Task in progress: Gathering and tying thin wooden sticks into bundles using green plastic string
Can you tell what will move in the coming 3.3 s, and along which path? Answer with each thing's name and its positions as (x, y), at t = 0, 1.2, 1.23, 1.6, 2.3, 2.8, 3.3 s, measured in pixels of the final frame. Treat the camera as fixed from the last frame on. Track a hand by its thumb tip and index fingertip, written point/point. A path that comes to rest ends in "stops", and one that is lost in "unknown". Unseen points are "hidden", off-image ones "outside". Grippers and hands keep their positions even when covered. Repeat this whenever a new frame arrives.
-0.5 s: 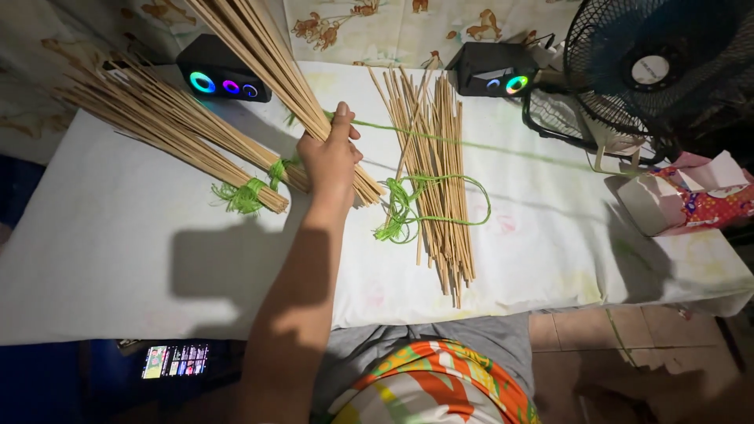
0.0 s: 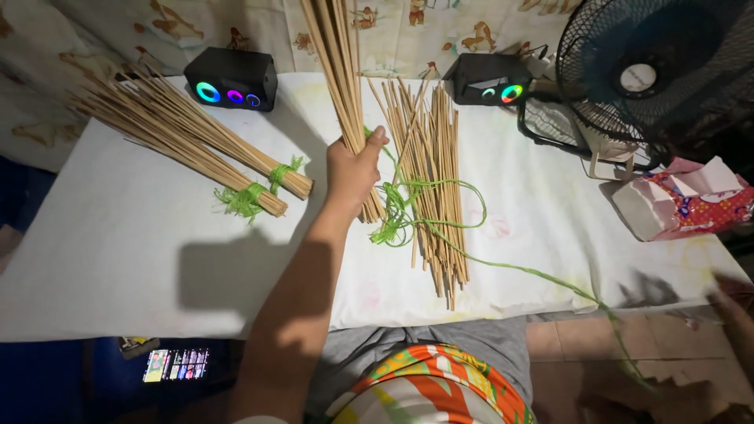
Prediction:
bundle of thin wooden sticks: (345, 92) (433, 77) (435, 77) (516, 83) (402, 73) (386, 84) (374, 83)
long green plastic string: (454, 247) (407, 184) (407, 186) (470, 216) (446, 182) (442, 175) (434, 184)
left hand: (377, 134)/(380, 148) (409, 155)/(403, 148) (410, 155)/(404, 148) (437, 186)/(434, 167) (443, 122)/(452, 109) (435, 128)/(430, 129) (421, 117)/(423, 119)
right hand: (693, 278)/(703, 255) (414, 150)/(421, 133) (415, 148)/(423, 128) (452, 95)/(454, 106) (450, 188)/(460, 182) (430, 207)/(432, 199) (435, 215)/(433, 213)

